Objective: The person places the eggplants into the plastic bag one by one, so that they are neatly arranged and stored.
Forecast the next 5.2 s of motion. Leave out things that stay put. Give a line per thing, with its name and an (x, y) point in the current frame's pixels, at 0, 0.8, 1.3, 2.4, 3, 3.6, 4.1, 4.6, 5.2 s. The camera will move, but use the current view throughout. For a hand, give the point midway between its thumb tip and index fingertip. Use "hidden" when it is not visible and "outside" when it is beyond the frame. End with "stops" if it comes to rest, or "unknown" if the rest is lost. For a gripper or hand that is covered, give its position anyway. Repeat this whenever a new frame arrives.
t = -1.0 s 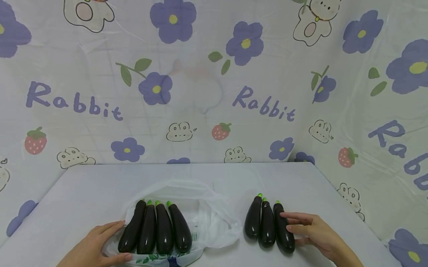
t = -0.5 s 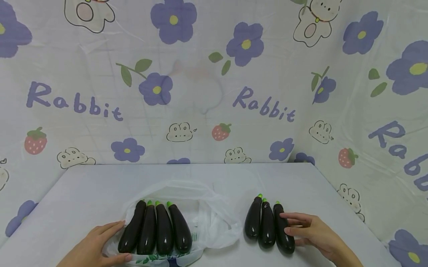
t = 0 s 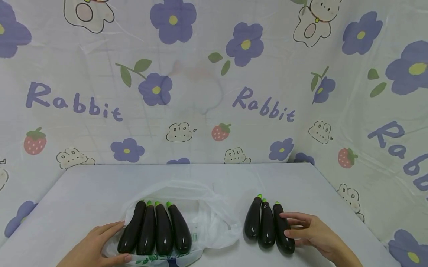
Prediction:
dark purple eggplant: (284, 228) (284, 229) (285, 228) (286, 223) (283, 220) (275, 222) (259, 224) (229, 227) (200, 229)
right hand: (280, 215) (280, 215) (281, 214) (283, 209) (283, 205) (276, 207) (262, 209) (234, 213) (206, 214)

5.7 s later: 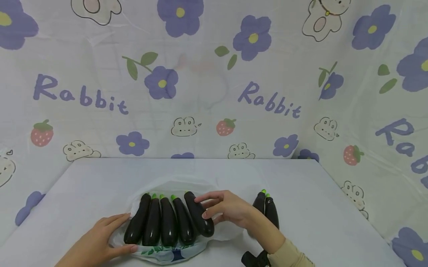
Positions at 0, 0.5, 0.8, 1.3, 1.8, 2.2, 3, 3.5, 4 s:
right hand: (205, 201) (202, 200) (203, 201) (205, 203) (206, 204) (207, 205) (206, 206) (235, 200) (270, 199)

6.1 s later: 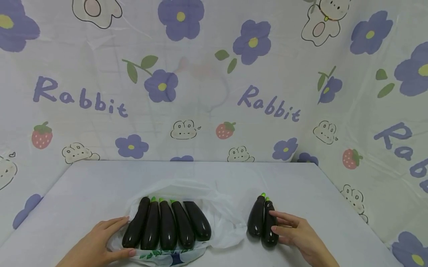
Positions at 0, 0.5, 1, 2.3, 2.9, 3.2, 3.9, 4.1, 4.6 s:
dark purple eggplant: (270, 223) (269, 224) (269, 224) (272, 222) (274, 219) (274, 216) (272, 216) (272, 215) (265, 216)

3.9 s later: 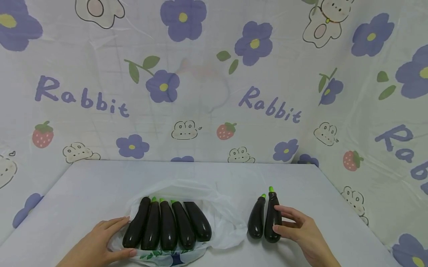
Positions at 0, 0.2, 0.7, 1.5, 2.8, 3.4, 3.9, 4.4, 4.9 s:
dark purple eggplant: (273, 217) (273, 216) (266, 217) (250, 213) (169, 224) (162, 220) stops
right hand: (271, 208) (271, 208) (267, 208) (252, 205) (175, 210) (166, 206) (171, 204) (220, 195) (262, 201)

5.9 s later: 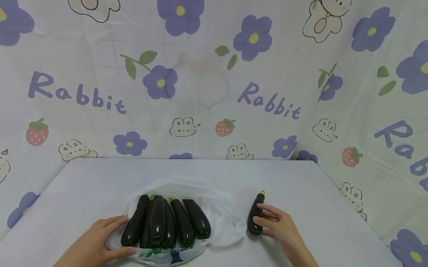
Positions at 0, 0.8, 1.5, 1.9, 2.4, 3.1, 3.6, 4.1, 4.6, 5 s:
dark purple eggplant: (255, 214) (256, 215) (255, 215) (257, 215) (258, 210) (254, 208) (226, 225) (196, 229) (183, 222) (181, 218)
right hand: (255, 204) (255, 205) (254, 206) (255, 206) (257, 203) (254, 200) (230, 213) (203, 217) (189, 210) (187, 204)

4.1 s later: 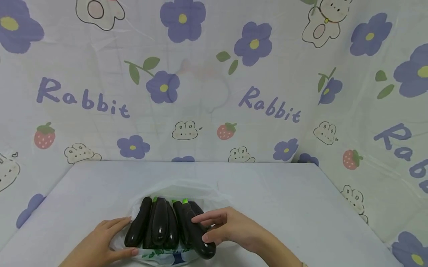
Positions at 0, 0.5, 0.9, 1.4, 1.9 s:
dark purple eggplant: (198, 231) (185, 223) (183, 219) stops
right hand: (204, 218) (191, 212) (189, 206) (198, 207) (238, 204)

